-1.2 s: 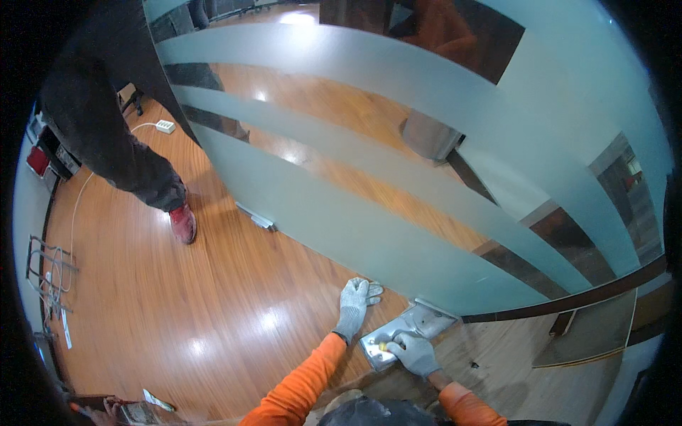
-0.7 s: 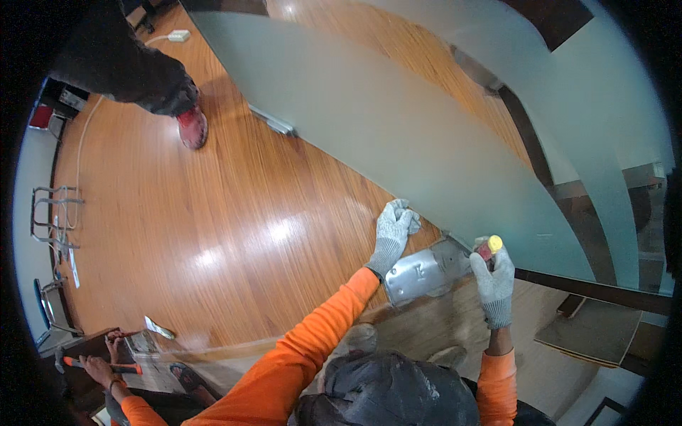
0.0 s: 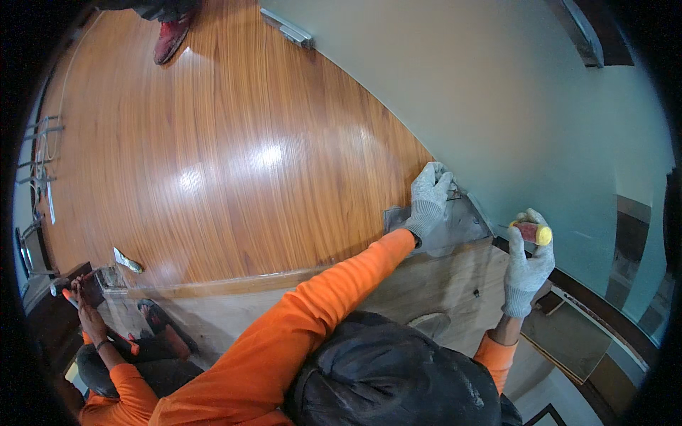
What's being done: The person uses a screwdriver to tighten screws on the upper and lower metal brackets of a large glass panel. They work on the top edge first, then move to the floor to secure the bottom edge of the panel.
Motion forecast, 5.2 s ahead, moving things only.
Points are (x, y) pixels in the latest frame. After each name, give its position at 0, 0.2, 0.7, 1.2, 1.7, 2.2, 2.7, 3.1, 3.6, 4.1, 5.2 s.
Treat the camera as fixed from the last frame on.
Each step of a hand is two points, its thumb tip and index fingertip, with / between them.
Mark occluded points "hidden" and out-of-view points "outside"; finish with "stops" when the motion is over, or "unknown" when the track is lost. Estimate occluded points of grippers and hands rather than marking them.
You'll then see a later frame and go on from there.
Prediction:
red and yellow screwdriver: (529, 232) (531, 231) (531, 232) (530, 230) (505, 222) (505, 230) (504, 226) (495, 209) (496, 227) (455, 232) (494, 271)
right hand: (513, 230)/(528, 213) (516, 229)/(530, 212) (516, 228)/(531, 212) (513, 225)/(528, 212) (491, 215)/(511, 211) (492, 224)/(510, 219) (494, 213)/(505, 216) (480, 203)/(490, 203) (480, 215)/(492, 212) (450, 220)/(465, 212) (490, 260)/(497, 255)

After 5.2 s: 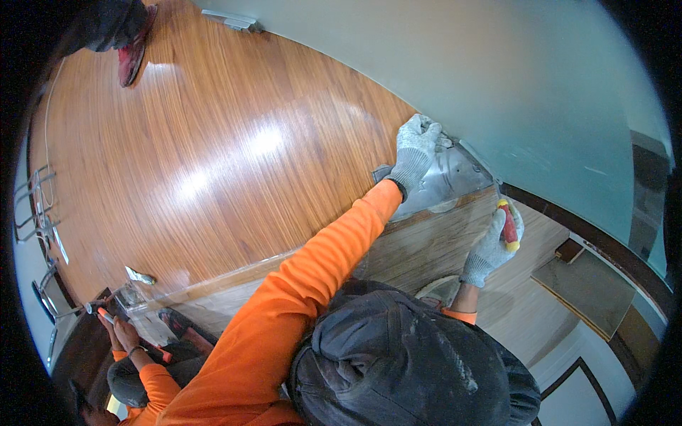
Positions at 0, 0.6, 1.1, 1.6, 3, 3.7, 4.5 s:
red and yellow screwdriver: (507, 224) (497, 188) (503, 171) (504, 212) (469, 234) (517, 269) (496, 293)
small metal cover plate: hidden hidden hidden hidden (463, 241) (510, 281) (497, 283)
thin dark hex key: hidden hidden hidden hidden (458, 231) (468, 243) (476, 251)
left hand: (438, 125)/(438, 126) (443, 127)/(443, 129) (443, 126)/(444, 128) (446, 153)/(447, 154) (464, 218)/(460, 223) (501, 234)/(494, 230) (488, 242)/(487, 239)
right hand: (500, 212)/(508, 206) (487, 178)/(497, 169) (491, 163)/(493, 157) (489, 205)/(490, 199) (472, 237)/(474, 232) (515, 276)/(519, 275) (494, 296)/(496, 290)

